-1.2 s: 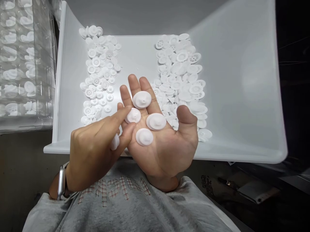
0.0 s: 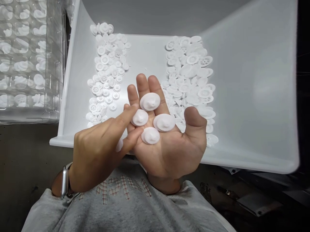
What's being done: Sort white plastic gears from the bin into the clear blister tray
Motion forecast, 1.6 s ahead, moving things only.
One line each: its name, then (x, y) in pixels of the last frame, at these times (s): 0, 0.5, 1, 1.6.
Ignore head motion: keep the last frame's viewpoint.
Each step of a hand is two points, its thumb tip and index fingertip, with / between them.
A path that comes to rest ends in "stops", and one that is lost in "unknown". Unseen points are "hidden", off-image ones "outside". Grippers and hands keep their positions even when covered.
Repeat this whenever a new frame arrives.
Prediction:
handful of white plastic gears: (152, 119) (149, 120) (144, 125) (142, 118)
left hand: (136, 127)/(134, 108) (138, 128)/(129, 116) (131, 118)/(130, 113) (136, 122)/(145, 121)
right hand: (192, 100)/(162, 77) (186, 99)/(157, 78) (150, 108)/(136, 86) (142, 107)/(137, 84)

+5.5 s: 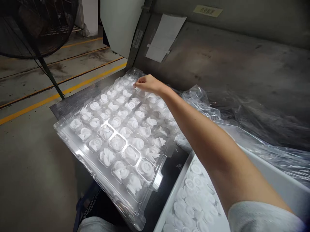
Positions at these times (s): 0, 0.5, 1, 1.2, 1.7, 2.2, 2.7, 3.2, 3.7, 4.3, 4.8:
right hand: (132, 87)/(135, 87) (128, 86)/(132, 86) (155, 113)/(150, 117) unknown

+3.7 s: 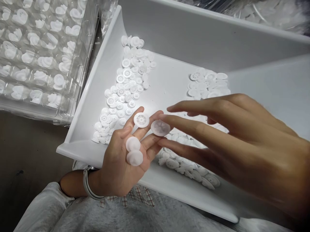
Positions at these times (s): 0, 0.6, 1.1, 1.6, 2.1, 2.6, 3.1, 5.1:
handful of white plastic gears: (142, 137) (144, 131) (136, 129) (134, 129) (135, 129) (139, 131) (152, 142) (150, 138)
left hand: (132, 120)/(142, 105) (131, 119)/(140, 104) (120, 118)/(126, 100) (118, 119)/(125, 99) (120, 118)/(124, 100) (125, 119)/(132, 103) (142, 127)/(164, 117) (126, 130)/(151, 103)
right hand: (166, 141)/(159, 124) (165, 173)/(135, 161) (164, 158)/(156, 158) (166, 155)/(165, 157) (180, 147)/(207, 165) (173, 137)/(182, 143) (154, 151)/(141, 147) outside/(309, 165)

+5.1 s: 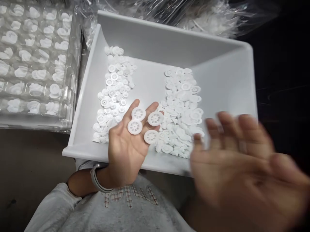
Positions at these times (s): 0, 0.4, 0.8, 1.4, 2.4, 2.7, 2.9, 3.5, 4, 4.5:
handful of white plastic gears: (145, 124) (161, 140) (163, 145) (168, 148) (162, 144) (162, 146) (164, 147) (163, 147) (163, 146) (159, 147)
left hand: (125, 121)/(140, 97) (174, 161)/(190, 132) (147, 151)/(183, 119) (161, 166)/(161, 154) (120, 130)/(129, 102) (154, 143)/(135, 103) (155, 142)/(135, 102) (153, 137)/(135, 102) (127, 139)/(141, 127) (131, 140)/(135, 128)
right hand: (263, 150)/(247, 119) (185, 123)/(161, 97) (192, 118)/(159, 93) (200, 120)/(174, 91) (198, 122)/(170, 93) (199, 124)/(170, 91) (201, 124)/(175, 93) (194, 126)/(173, 96) (198, 127)/(167, 97) (190, 128)/(160, 98)

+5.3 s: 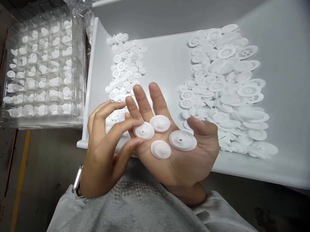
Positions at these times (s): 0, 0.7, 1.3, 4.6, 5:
left hand: (138, 139)/(141, 123) (138, 142)/(144, 128) (152, 146)/(142, 131) (24, 42)/(20, 43) (5, 25)/outside
right hand: (188, 110)/(160, 83) (196, 108)/(170, 82) (178, 126)/(163, 87) unknown

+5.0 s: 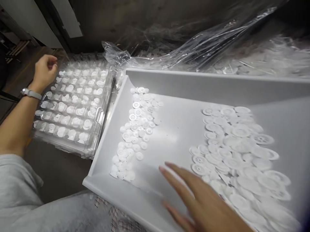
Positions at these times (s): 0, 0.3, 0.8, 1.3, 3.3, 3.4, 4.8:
handful of white plastic gears: hidden hidden hidden (136, 106) hidden hidden (153, 187)
left hand: (61, 64)/(58, 59) (64, 98)/(62, 74) (67, 129)/(76, 118) (90, 140)/(99, 132) (133, 162)/(152, 152) (138, 162)/(162, 160) (145, 168)/(168, 154)
right hand: (165, 188)/(162, 158) (139, 132)/(143, 108) (129, 113)/(130, 100) (129, 108)/(130, 101) unknown

